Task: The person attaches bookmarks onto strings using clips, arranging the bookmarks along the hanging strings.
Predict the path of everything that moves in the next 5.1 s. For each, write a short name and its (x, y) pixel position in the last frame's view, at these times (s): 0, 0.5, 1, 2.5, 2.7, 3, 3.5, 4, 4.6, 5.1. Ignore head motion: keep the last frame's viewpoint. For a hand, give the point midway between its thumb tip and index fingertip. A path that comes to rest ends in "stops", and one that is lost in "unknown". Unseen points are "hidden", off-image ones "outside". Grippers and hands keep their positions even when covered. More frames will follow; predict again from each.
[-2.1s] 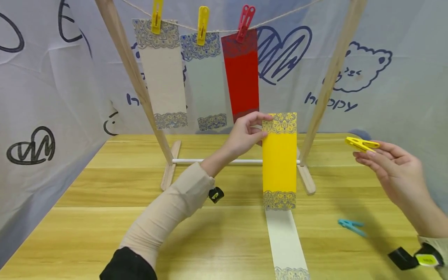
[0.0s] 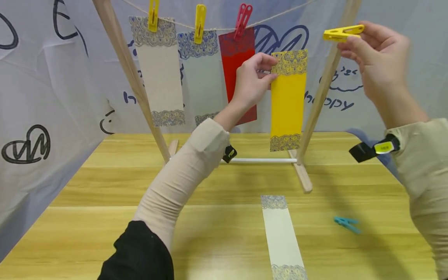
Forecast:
yellow bookmark with patterned ends: (288, 103) (284, 91) (278, 85) (271, 79) (270, 80) (270, 80) (264, 79) (272, 75) (273, 71) (273, 71)
yellow clothespin: (343, 33) (317, 3) (298, 2) (288, 19) (285, 20) (279, 24) (276, 25) (274, 20) (275, 16) (275, 16)
left hand: (273, 72) (267, 62) (262, 56) (255, 53) (254, 55) (255, 56) (253, 55) (255, 56) (253, 68) (258, 76)
right hand: (340, 36) (322, 0) outside (295, 16) unknown

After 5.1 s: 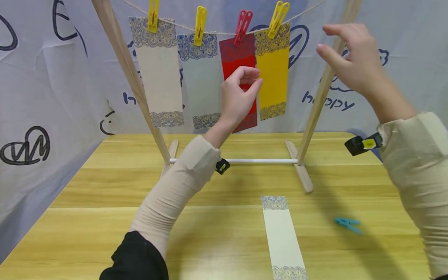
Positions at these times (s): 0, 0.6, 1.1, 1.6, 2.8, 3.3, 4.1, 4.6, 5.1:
light blue clothespin: (348, 224) (348, 224) (348, 224) (348, 224) (348, 224) (349, 227) (350, 224) (349, 219) (349, 215)
left hand: (258, 80) (258, 104) (266, 127) (273, 158) (273, 211) (276, 217) stops
right hand: (315, 43) (334, 84) (338, 124) (338, 159) (338, 201) (337, 212) (339, 214) (340, 214) (341, 210)

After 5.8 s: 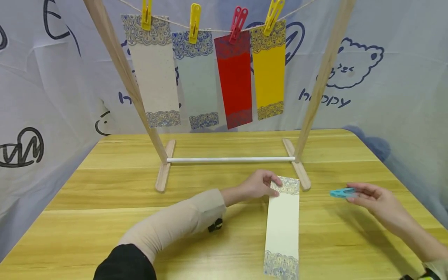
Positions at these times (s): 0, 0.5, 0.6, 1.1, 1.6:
cream bookmark with patterned ends: (283, 227) (287, 202) (289, 194) (296, 165) (297, 144)
light blue clothespin: (343, 193) (342, 174) (344, 170) (350, 151) (352, 133)
left hand: (276, 188) (279, 164) (280, 158) (286, 131) (283, 112)
right hand: (340, 189) (343, 172) (343, 168) (347, 149) (349, 134)

